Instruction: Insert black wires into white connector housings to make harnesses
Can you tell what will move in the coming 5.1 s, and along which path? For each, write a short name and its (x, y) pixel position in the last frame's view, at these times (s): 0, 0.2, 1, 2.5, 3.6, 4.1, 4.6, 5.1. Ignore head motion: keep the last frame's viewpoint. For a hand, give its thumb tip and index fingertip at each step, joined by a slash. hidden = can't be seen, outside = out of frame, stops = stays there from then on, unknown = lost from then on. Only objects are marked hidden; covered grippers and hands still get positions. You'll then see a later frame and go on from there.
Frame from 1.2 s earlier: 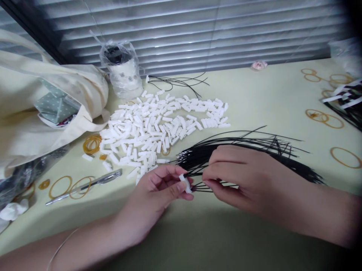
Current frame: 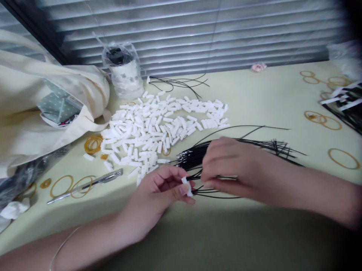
thin black wire: hidden hidden (244, 180) (244, 182) (245, 185) (243, 185) (241, 188) (239, 187)
left hand: (191, 185)/(190, 176) (194, 189)/(191, 184) (188, 183)/(186, 173) stops
right hand: (203, 179)/(205, 181) (202, 140)/(200, 140) (217, 182)/(216, 189) (202, 175)/(206, 187) (219, 189)/(217, 200) (229, 195)/(222, 200) (211, 197)/(204, 198) (221, 197)/(207, 197)

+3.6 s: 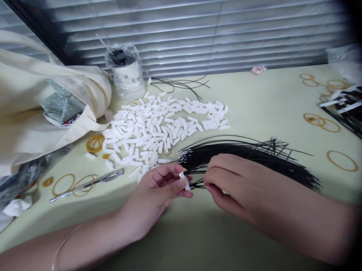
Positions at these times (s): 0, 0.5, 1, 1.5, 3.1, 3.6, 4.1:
right hand: (219, 189)/(217, 199) (229, 195)/(221, 199) (211, 196)/(204, 198) (220, 196)/(207, 196) (297, 177)/(278, 171) (261, 164)/(260, 152) unknown

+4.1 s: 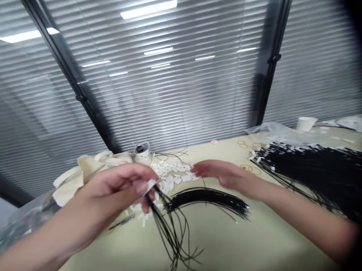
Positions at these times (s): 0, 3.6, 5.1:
white connector housing: hidden (169, 215) (167, 225)
right hand: (212, 190)/(193, 174) (165, 223)/(165, 220) (177, 220)/(176, 223)

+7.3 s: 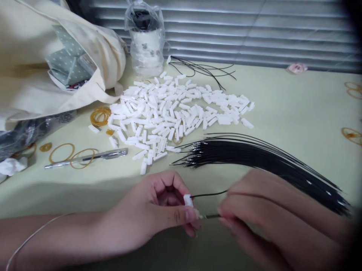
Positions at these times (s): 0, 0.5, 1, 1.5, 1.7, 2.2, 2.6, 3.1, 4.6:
white connector housing: (189, 204) (189, 208) (190, 217) (184, 197) (186, 199) (187, 203) (187, 202) (187, 202) (189, 197)
thin black wire: (225, 192) (231, 191) (217, 200) hidden hidden hidden hidden hidden hidden
thin black wire: hidden (242, 209) (217, 201) hidden hidden hidden hidden hidden hidden
thin black wire: hidden hidden hidden (246, 179) (244, 198) (240, 196) (240, 198) (240, 198) hidden
left hand: (203, 212)/(186, 202) (207, 221)/(187, 208) (211, 235)/(189, 216) (200, 207)/(182, 197) (200, 208)/(184, 198) (202, 213)/(185, 201) (201, 212)/(186, 200) (202, 213)/(185, 201) (196, 201)/(187, 195)

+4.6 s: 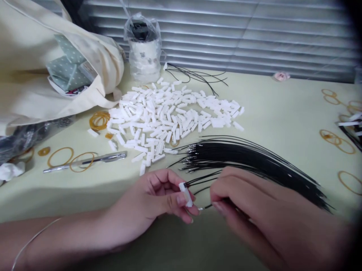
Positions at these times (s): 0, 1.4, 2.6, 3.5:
white connector housing: (186, 194) (179, 182) (183, 190) (185, 194)
thin black wire: (243, 203) (238, 189) (237, 196) (250, 180)
left hand: (193, 198)/(185, 193) (185, 182)/(179, 182) (190, 192)/(181, 192) (194, 196)/(183, 194)
right hand: (223, 196)/(221, 209) (218, 191)/(210, 200) (207, 192)/(204, 207) (219, 132)/(219, 133)

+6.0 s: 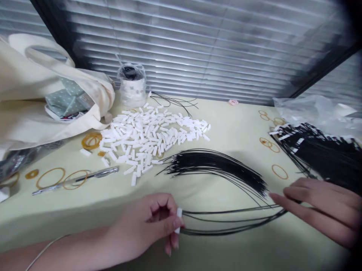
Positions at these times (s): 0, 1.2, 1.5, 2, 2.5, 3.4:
white connector housing: (179, 221) (172, 198) (172, 198) (172, 199) (173, 203) (172, 197)
thin black wire: hidden (205, 183) (206, 184) (207, 184) (204, 192) (206, 191)
left hand: (187, 216)/(175, 221) (179, 197)/(175, 195) (179, 197)/(174, 196) (180, 197)/(174, 198) (180, 202)/(175, 202) (178, 196)/(173, 196)
right hand: (294, 208)/(271, 197) (190, 187)/(195, 195) (192, 189)/(197, 196) (193, 188)/(196, 198) (186, 196)/(188, 204) (191, 188)/(193, 197)

